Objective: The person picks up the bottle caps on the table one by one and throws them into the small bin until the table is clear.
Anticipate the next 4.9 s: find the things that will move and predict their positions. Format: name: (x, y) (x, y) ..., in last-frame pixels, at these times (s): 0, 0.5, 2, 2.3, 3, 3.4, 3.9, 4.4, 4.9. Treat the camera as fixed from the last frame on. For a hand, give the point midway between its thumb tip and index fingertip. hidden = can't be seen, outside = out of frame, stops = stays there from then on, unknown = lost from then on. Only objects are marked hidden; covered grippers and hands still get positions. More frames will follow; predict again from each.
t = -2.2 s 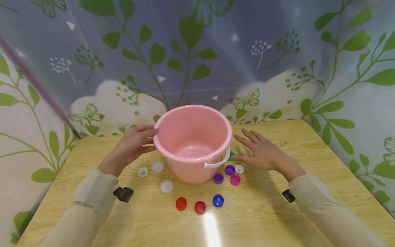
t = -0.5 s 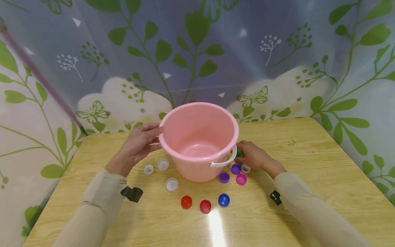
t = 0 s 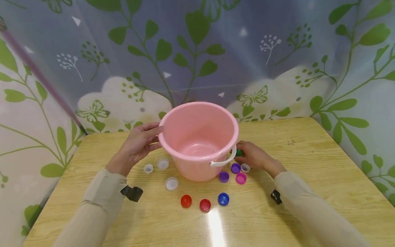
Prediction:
green bottle cap: (238, 153) (243, 149) (249, 100) (235, 101) (210, 113) (205, 121) (205, 127) (204, 129) (210, 149)
right hand: (231, 154) (238, 148) (242, 103) (229, 105) (205, 116) (201, 122) (201, 128) stops

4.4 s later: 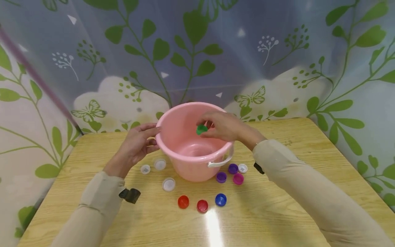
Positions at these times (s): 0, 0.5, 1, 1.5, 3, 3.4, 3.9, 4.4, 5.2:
green bottle cap: (202, 130) (208, 150) stops
small white bottle cap: (243, 168) (243, 168) (243, 168) (243, 168) (243, 168) (243, 171) (244, 171) (243, 170) (250, 139)
right hand: (199, 131) (199, 131) (200, 122) (218, 109) (239, 165) (237, 169) (238, 170) (237, 170) (244, 138)

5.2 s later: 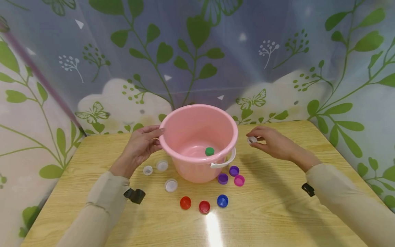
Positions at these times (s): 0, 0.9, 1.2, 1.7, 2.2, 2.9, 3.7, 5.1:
small white bottle cap: (252, 140) (227, 105) (213, 111) (201, 120) (203, 124) (204, 126) hidden hidden
right hand: (245, 140) (223, 107) (209, 113) (197, 121) (199, 125) (199, 128) (200, 124) (233, 109)

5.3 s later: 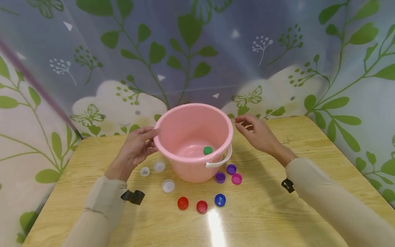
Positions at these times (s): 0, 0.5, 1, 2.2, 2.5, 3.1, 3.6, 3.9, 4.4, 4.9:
magenta bottle cap: (236, 178) (236, 178) (236, 178) (238, 178) (240, 174) (247, 154) (249, 139) (250, 127) (237, 111) (223, 110)
right hand: (233, 123) (233, 156) (230, 176) (231, 179) (234, 174) (241, 154) (244, 140) (244, 128) (233, 113) (219, 112)

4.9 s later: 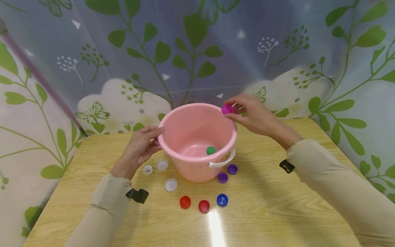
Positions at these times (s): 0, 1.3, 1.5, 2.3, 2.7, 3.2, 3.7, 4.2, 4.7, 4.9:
magenta bottle cap: (228, 110) (200, 121) (199, 122) (202, 129) (202, 129) (188, 151) stops
right hand: (224, 112) (197, 123) (196, 124) (199, 132) (199, 132) (199, 122) (212, 108) (239, 122) (232, 154) (227, 165)

